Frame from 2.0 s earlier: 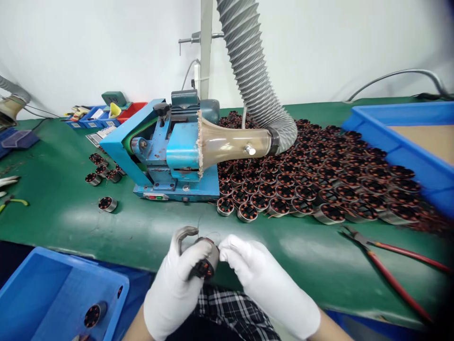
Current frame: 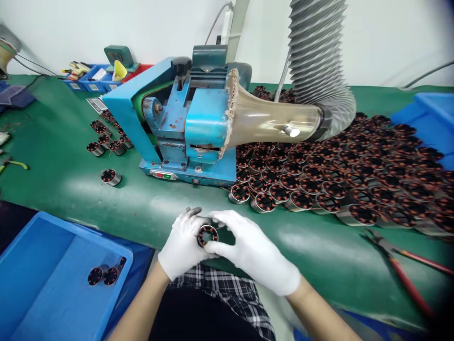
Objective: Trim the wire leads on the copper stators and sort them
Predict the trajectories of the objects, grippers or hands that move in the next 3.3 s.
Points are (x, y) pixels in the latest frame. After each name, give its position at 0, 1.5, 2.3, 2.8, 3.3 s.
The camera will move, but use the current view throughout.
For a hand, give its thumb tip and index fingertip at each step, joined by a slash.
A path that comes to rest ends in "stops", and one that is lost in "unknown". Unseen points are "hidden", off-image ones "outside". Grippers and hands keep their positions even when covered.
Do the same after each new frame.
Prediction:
copper-wound stator: (207, 237) (203, 239) (218, 253) (216, 253) (216, 257)
left hand: (216, 255)/(212, 223) (210, 254)/(210, 227) (211, 265)/(226, 259) (222, 271)/(232, 267) (205, 251)/(216, 232)
right hand: (212, 242)/(211, 220) (218, 244)/(212, 234) (246, 249)/(237, 261) (246, 251)/(252, 274) (231, 252)/(238, 267)

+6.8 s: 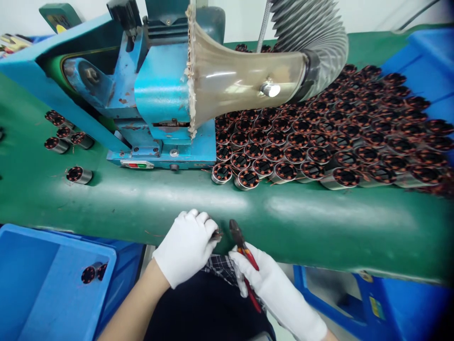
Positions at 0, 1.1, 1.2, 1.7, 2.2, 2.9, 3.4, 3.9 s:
copper-wound stator: (212, 234) (211, 228) (215, 228) (217, 228) (221, 229) (196, 216) (187, 220) (351, 190)
red-handled cutting pliers: hidden (257, 261) (247, 258) (243, 254) (246, 258) (301, 265) outside outside
left hand: (216, 234)/(211, 233) (210, 224)/(212, 223) (212, 226)/(215, 225) (212, 227)/(217, 225) (212, 226)/(218, 226) (191, 216)/(198, 208) (172, 231)/(180, 225) (312, 255)/(319, 234)

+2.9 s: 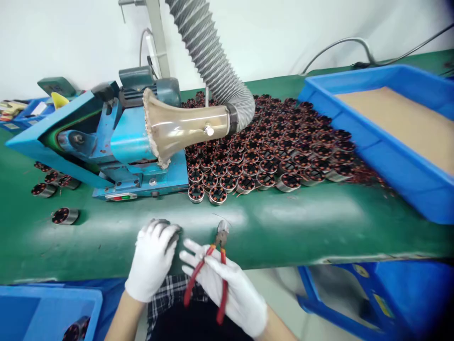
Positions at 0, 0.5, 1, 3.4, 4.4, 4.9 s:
copper-wound stator: (167, 234) (162, 240) (273, 194) stops
copper-wound stator: (65, 216) (65, 216) (65, 216) (160, 243) (173, 250) (176, 245)
red-handled cutting pliers: (218, 250) (383, 200) (341, 203) hidden (334, 199) (334, 199)
left hand: (172, 237)/(178, 229) (155, 255)/(165, 249) (278, 255)/(279, 234) (174, 248)/(172, 238) (188, 260)/(171, 219) (189, 257)/(179, 227)
right hand: (205, 256)/(199, 251) (377, 190)/(357, 190) (331, 198)/(342, 200) (185, 226)/(184, 218) (176, 231)/(177, 229) (225, 184)/(225, 180)

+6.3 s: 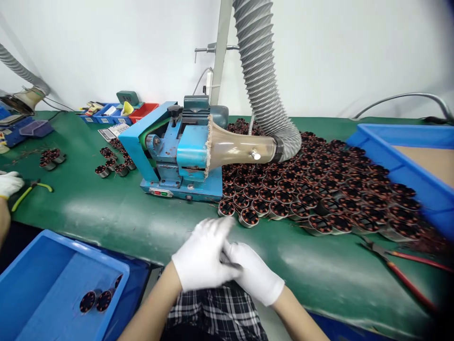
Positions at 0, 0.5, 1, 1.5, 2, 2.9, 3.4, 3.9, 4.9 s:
copper-wound stator: (226, 258) (212, 244) (212, 247) (209, 250) (216, 263) (216, 266) (198, 251) (192, 243) (202, 252)
left hand: (240, 278)/(238, 226) (216, 250)/(221, 251) (214, 256)/(217, 240) (214, 264)/(215, 252) (221, 284)/(229, 280) (217, 284)/(228, 277) (203, 265)/(205, 243) (199, 256)/(191, 227) (209, 273)/(202, 232)
right hand: (216, 252)/(211, 239) (235, 239)/(235, 250) (223, 250)/(215, 248) (231, 249)/(228, 263) (243, 257)/(238, 271) (237, 255)/(235, 271) (214, 250)/(211, 257) (221, 247)/(218, 239) (233, 243)/(235, 226)

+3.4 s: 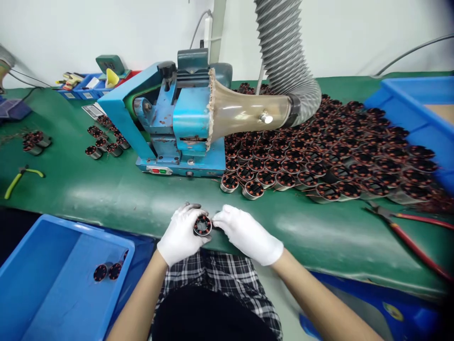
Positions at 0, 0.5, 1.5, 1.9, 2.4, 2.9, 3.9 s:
copper-wound stator: (202, 225) (195, 218) (206, 225) (205, 224) (204, 226) (203, 227) (213, 243)
left hand: (208, 237)/(209, 217) (203, 229)/(194, 203) (214, 244)/(205, 207) (211, 242)/(208, 209) (211, 242)/(206, 219) (209, 244)/(204, 210) (206, 250)/(215, 232)
right hand: (219, 223)/(215, 229) (226, 220)/(223, 212) (240, 216)/(240, 199) (208, 198)/(211, 209) (218, 222)/(220, 229) (231, 206)/(229, 200) (232, 235)/(236, 252)

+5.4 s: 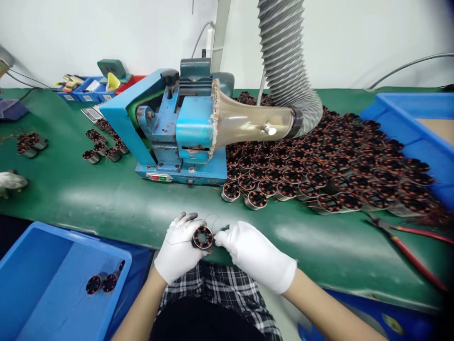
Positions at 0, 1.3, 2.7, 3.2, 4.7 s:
copper-wound stator: (203, 238) (200, 242) (216, 253) (216, 270) (216, 260)
left hand: (207, 250)/(206, 227) (203, 259)/(207, 230) (212, 270)/(212, 255) (220, 276)/(224, 251) (237, 289)/(225, 225)
right hand: (226, 240)/(227, 251) (236, 227)/(228, 227) (241, 253)/(246, 273) (238, 254)/(247, 275) (211, 246)/(202, 235)

